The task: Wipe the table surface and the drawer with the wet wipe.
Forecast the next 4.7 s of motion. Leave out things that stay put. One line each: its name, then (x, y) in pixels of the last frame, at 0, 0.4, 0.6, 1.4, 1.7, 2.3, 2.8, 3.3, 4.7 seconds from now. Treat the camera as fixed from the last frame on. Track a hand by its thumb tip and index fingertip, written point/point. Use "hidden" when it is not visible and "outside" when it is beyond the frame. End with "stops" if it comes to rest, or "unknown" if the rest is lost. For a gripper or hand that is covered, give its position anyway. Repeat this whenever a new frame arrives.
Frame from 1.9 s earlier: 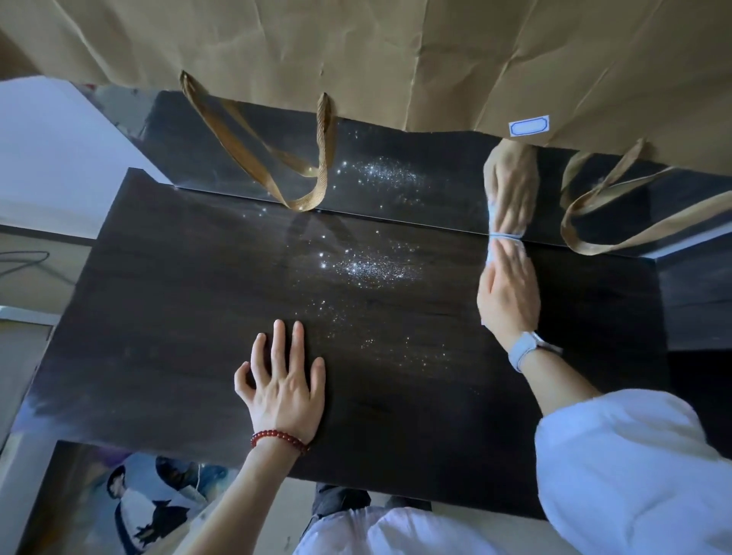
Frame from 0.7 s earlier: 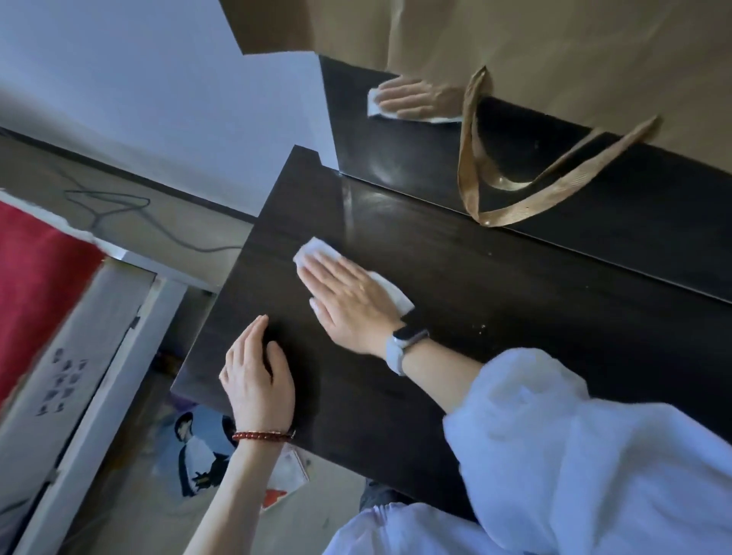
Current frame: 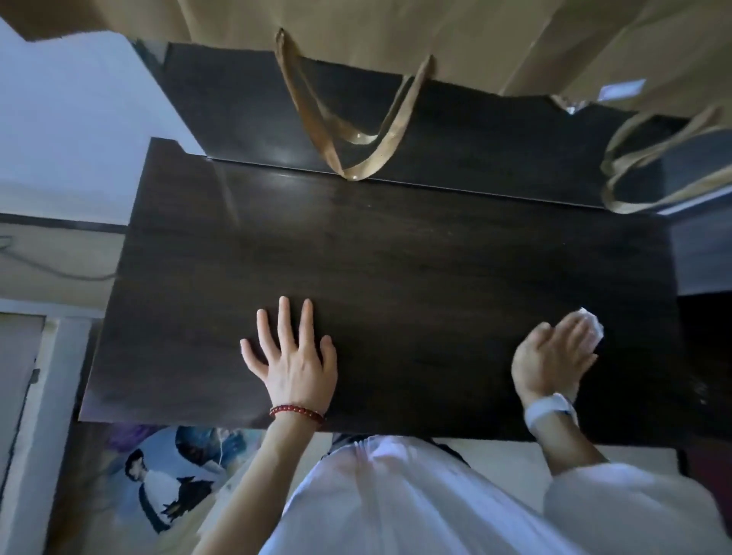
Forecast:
white wet wipe: (583, 332) (395, 320) (484, 340) (472, 235) (339, 224) (216, 398) (293, 352) (315, 371) (608, 315)
left hand: (327, 338)/(307, 304) (317, 334)/(306, 307) (354, 328)/(334, 299) (336, 334)/(313, 310) (231, 355)/(212, 331) (116, 411)/(113, 386) (329, 370)/(316, 334) (351, 389)/(310, 340) (640, 332)/(629, 280)
right hand: (547, 326)/(577, 313) (357, 333)/(359, 295) (447, 343)/(451, 306) (438, 225)/(452, 199) (296, 228)/(311, 196) (204, 428)/(165, 405) (389, 354)/(383, 324) (450, 413)/(459, 377) (657, 418)/(660, 383)

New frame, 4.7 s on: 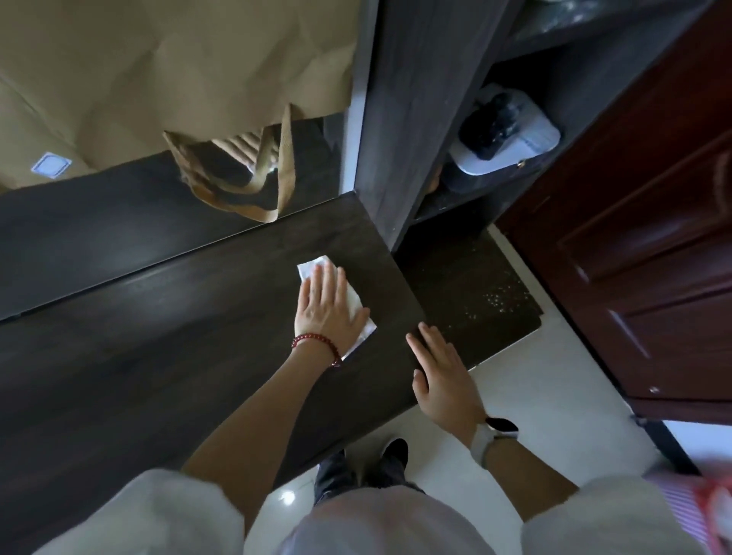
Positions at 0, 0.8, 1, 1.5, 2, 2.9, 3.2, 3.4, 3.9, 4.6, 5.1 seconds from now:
white wet wipe: (335, 303) (403, 301) (428, 347) (497, 387) (535, 331) (508, 294) (503, 282) (493, 332) (456, 350) (443, 362) (442, 345)
left hand: (366, 303)/(337, 264) (428, 297)/(389, 265) (452, 354)/(418, 325) (499, 393)/(496, 379) (516, 321)/(523, 327) (476, 378)/(447, 365) (470, 384)/(447, 362) (470, 390)/(447, 367) (449, 410)/(422, 391) (436, 415)/(411, 396) (431, 425)/(407, 404)
right hand: (416, 370)/(408, 336) (457, 361)/(432, 342) (490, 363)/(469, 355) (535, 359)/(520, 347) (541, 317)/(541, 316) (502, 317)/(485, 299) (499, 299)/(479, 286) (502, 361)/(477, 349) (474, 381)/(446, 373) (461, 383)/(431, 377) (446, 371)/(425, 360)

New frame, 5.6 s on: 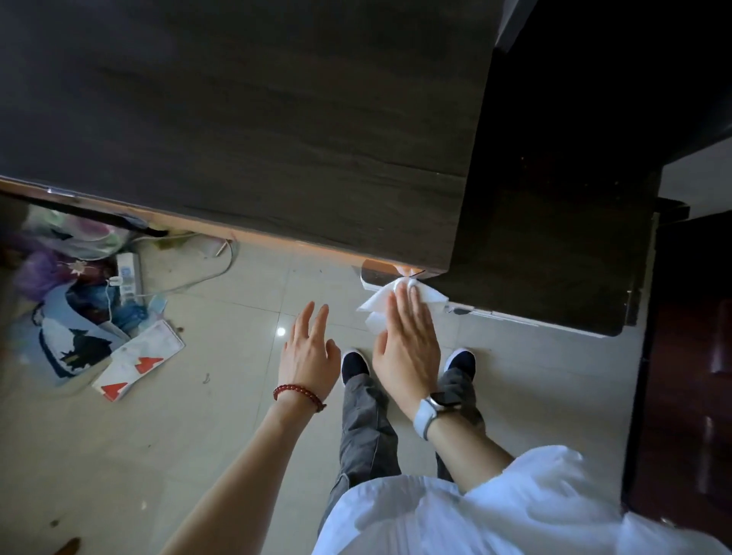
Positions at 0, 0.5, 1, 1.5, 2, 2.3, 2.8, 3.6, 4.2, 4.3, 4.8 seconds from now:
white wet wipe: (400, 300) (385, 295) (592, 310) (613, 290) (579, 223) (611, 170) (598, 136) (539, 146) (504, 111) (500, 140) (487, 141)
left hand: (328, 338)/(322, 302) (324, 334)/(325, 299) (481, 331)/(487, 297) (537, 283)/(522, 236) (527, 252)/(471, 206) (523, 251)/(473, 206) (512, 251)/(468, 209) (509, 250)/(465, 213) (490, 256)/(457, 227) (489, 257)/(457, 228) (486, 261)/(455, 232)
right hand: (390, 336)/(398, 290) (388, 318)/(370, 282) (579, 331)/(581, 299) (590, 317)/(603, 283) (547, 250)/(550, 209) (570, 187)/(577, 153) (556, 152)/(561, 120) (510, 173)/(499, 142) (466, 138)/(470, 96) (476, 171)/(464, 131) (474, 174)/(451, 139)

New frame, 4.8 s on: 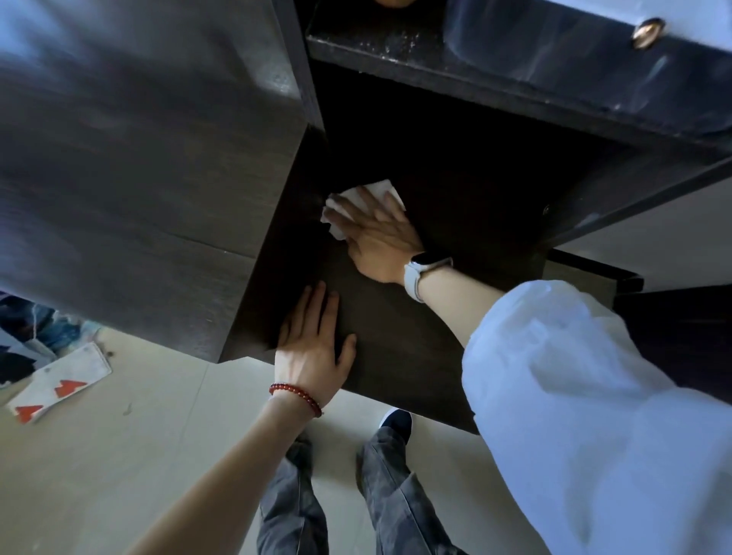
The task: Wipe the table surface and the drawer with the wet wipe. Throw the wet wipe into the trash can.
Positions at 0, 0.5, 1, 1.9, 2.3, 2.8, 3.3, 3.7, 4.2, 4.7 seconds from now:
white wet wipe: (363, 207) (472, 200) (496, 276) (517, 311) (489, 372) (290, 401) outside outside outside outside
left hand: (350, 334)/(328, 297) (347, 345)/(329, 311) (353, 347)/(333, 313) (354, 348)/(334, 311) (338, 377)/(329, 340) (227, 421)/(238, 384) outside outside outside outside
right hand: (348, 239)/(326, 202) (448, 222)/(440, 187) (459, 300)/(486, 260) (487, 334)/(499, 302) (456, 391)/(464, 353) (308, 413)/(298, 384) outside outside outside outside

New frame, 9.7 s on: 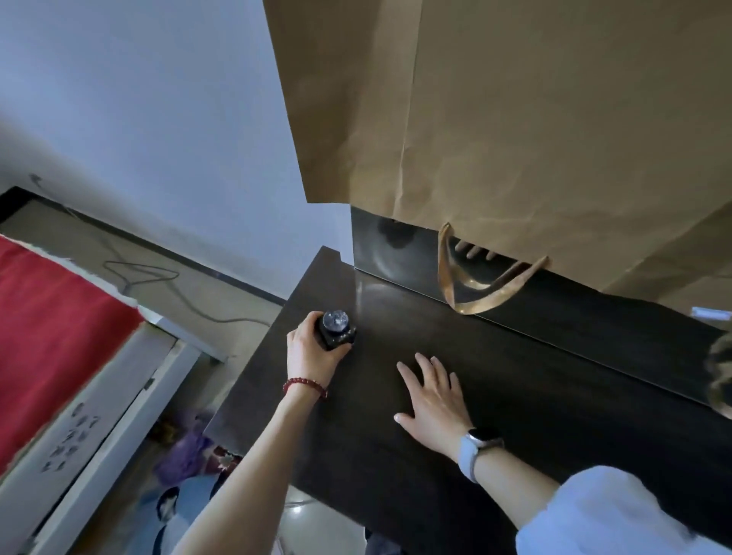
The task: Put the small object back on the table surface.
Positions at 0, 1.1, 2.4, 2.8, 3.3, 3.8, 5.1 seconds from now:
black perfume bottle: (335, 328) (345, 275) (345, 275) (345, 275) (345, 275) (345, 275) hidden
left hand: (351, 344)/(331, 321) (345, 326)/(333, 299) outside outside outside outside outside
right hand: (397, 408)/(400, 356) (408, 395)/(414, 354) outside outside outside outside outside

